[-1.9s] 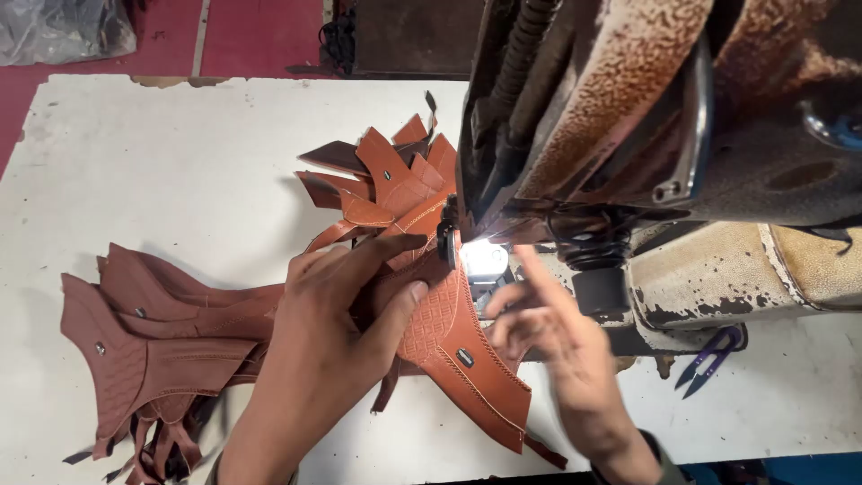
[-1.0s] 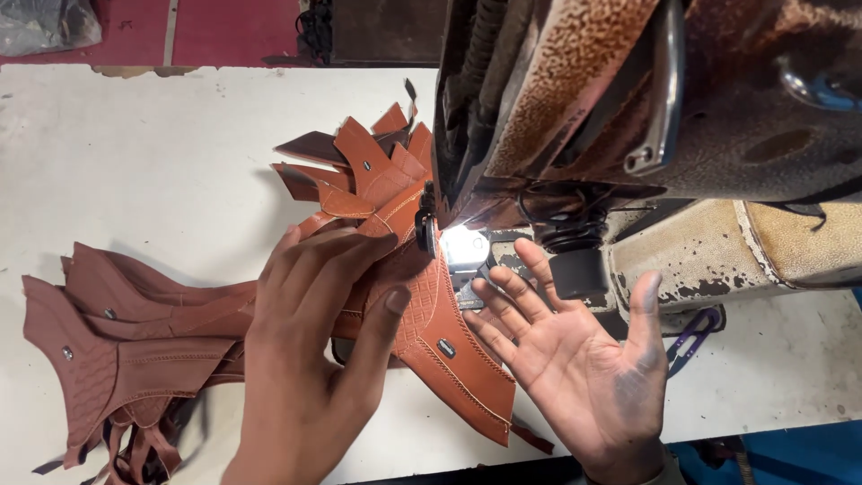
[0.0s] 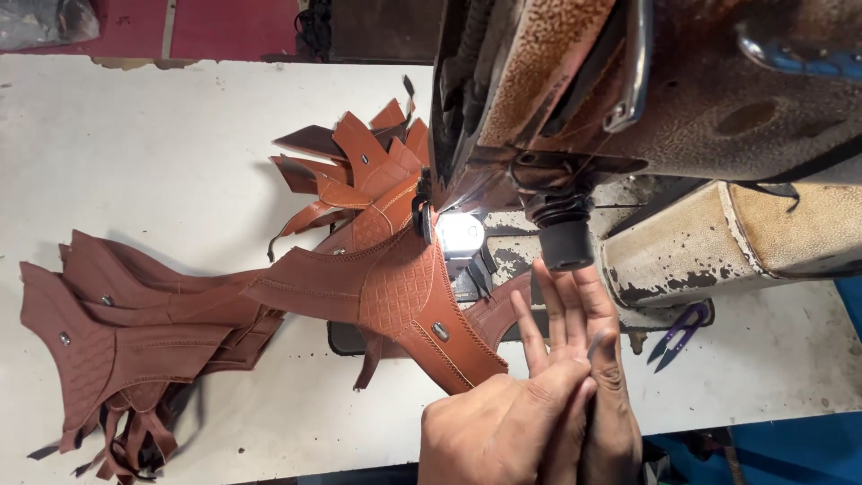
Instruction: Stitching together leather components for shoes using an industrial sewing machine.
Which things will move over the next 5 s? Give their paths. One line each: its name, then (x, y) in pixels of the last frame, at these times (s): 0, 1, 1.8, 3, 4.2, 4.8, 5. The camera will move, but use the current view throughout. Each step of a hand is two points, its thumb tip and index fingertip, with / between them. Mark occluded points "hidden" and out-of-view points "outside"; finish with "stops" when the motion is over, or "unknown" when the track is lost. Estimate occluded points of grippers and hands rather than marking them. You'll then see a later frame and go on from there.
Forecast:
left hand: (577, 387)/(576, 360) (574, 394)/(569, 371) (574, 402)/(589, 374) (583, 420)/(575, 367) (572, 400)/(563, 371) (580, 416)/(574, 365) (585, 423)/(570, 375)
right hand: (618, 327)/(580, 261) (588, 322)/(524, 270) (571, 322)/(519, 282) (559, 336)/(541, 273) (585, 331)/(542, 270) (564, 343)/(540, 271) (566, 350)/(531, 276)

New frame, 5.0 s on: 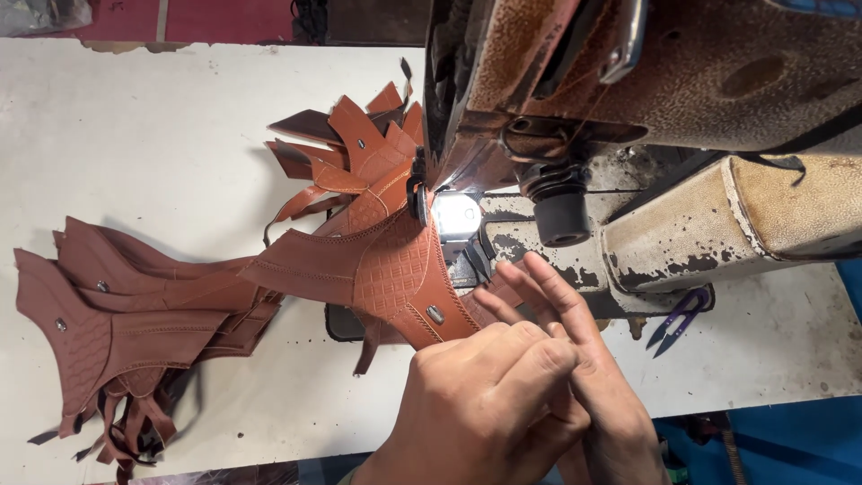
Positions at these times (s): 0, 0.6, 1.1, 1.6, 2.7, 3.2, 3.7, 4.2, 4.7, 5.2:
tan leather shoe upper: (397, 276) (397, 276) (397, 276) (397, 276) (397, 276) (404, 277) (400, 264) (408, 262) stops
left hand: (584, 408)/(568, 360) (573, 399)/(566, 351) (577, 373)/(562, 358) (570, 377)/(557, 356) (559, 393)/(542, 395) (393, 282)/(391, 298) (395, 224)/(401, 196) (392, 232)/(391, 196) (383, 228)/(383, 201) (383, 231)/(393, 193)
right hand: (565, 334)/(529, 260) (565, 335)/(520, 261) (586, 317)/(520, 267) (587, 315)/(541, 254) (572, 343)/(596, 253) (554, 325)/(557, 276) (418, 349)/(453, 257) (426, 340)/(460, 247) stops

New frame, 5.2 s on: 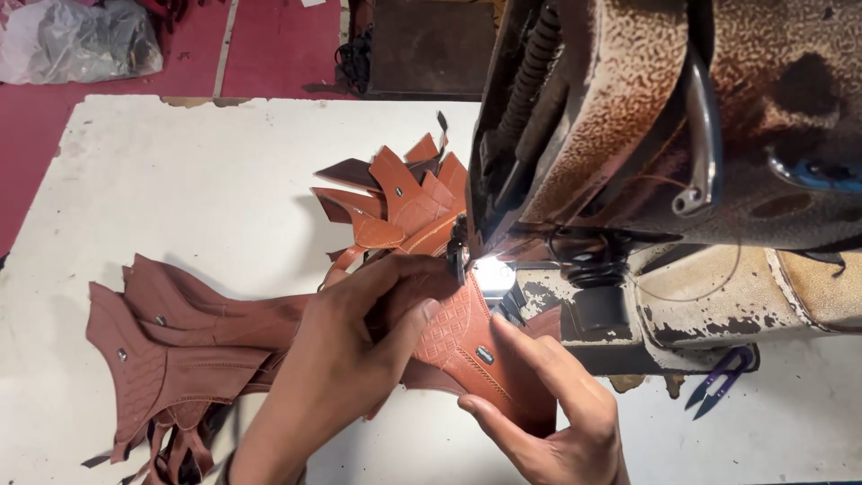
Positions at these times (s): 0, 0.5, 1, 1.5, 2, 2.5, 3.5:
tan leather shoe upper: (444, 323) (453, 305) (441, 268) (438, 266) (439, 282) (448, 267) (445, 262)
left hand: (422, 304)/(431, 264) (419, 285)/(434, 264) (410, 270)/(428, 245) (414, 269)/(427, 244) (442, 315)/(435, 275) (430, 265)/(435, 234) (421, 276)/(441, 244)
right hand: (466, 404)/(501, 316) (476, 367)/(497, 285) (500, 306)/(481, 269) (506, 305)/(495, 276) (486, 336)/(488, 275) (474, 318)/(485, 259) (562, 278)/(566, 271)

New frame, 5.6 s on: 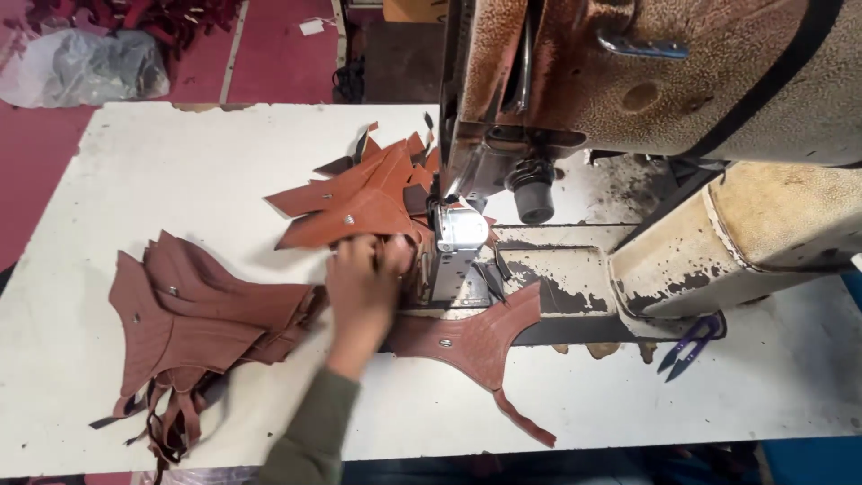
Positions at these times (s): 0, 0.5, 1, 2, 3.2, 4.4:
tan leather shoe upper: (474, 345) (464, 368) (461, 386) (419, 409) (423, 256) (401, 249)
left hand: (398, 243)/(381, 248) (418, 335)/(401, 311) (486, 413)/(452, 375) (433, 419)/(415, 409) (419, 208)/(424, 199) (394, 201)/(410, 196)

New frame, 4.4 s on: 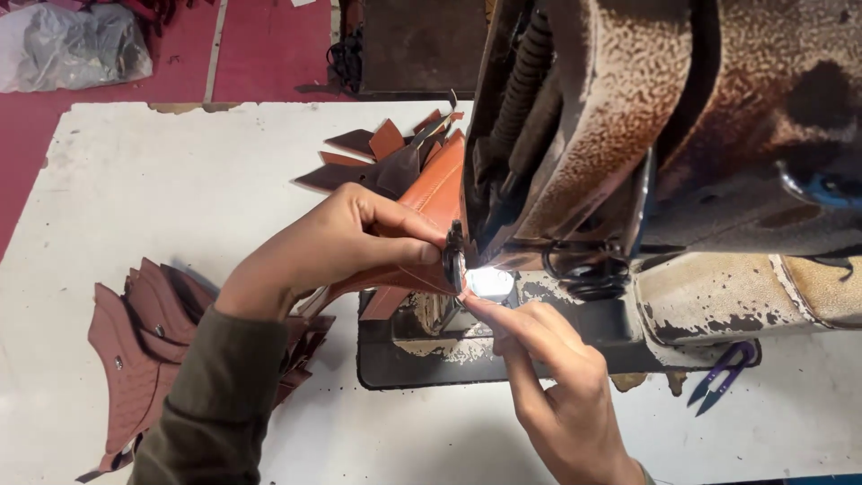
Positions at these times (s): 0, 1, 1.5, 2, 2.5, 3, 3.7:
tan leather shoe upper: (418, 269) (437, 341) (471, 337) (453, 272) (455, 299) (453, 287) (456, 284)
left hand: (425, 256)/(445, 246) (467, 390)/(464, 343) (447, 302)/(448, 265) (431, 256)/(431, 244) (451, 322)/(444, 276) (440, 282)/(446, 255) (442, 297)/(455, 266)
right hand: (503, 340)/(475, 292) (517, 380)/(511, 333) (479, 405)/(507, 315) (499, 315)/(494, 273) (504, 345)/(522, 290) (483, 339)/(497, 277) (557, 277)/(557, 268)

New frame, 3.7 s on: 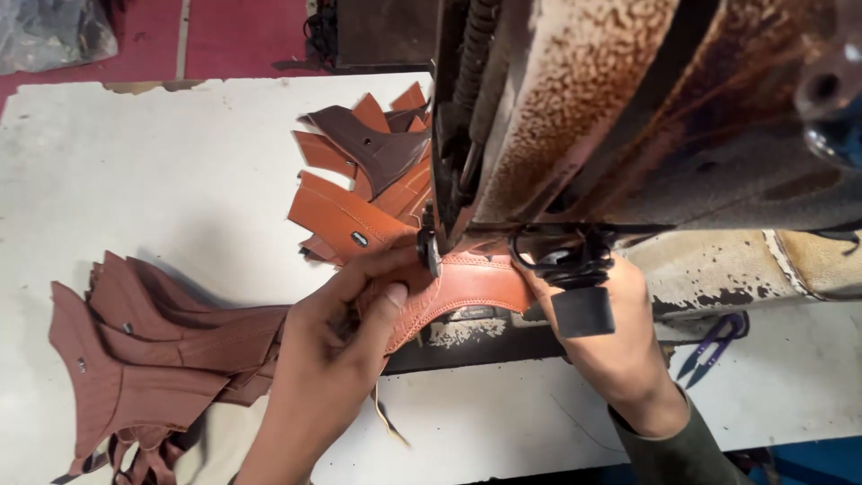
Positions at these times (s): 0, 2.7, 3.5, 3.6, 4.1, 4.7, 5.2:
tan leather shoe upper: (418, 276) (373, 238) stops
stack of brown leather uppers: (151, 361) (157, 359) (416, 440) (425, 430) (430, 443) (430, 443) (430, 432)
brown leather shoe upper: hidden hidden (154, 455) (154, 455) (133, 445) (443, 458) (444, 449)
left hand: (397, 292)/(414, 256) (179, 428)/(172, 360) (488, 465)/(477, 424) (503, 455)/(492, 408) (197, 453)/(165, 409) outside/(466, 401) (481, 462)/(489, 404)

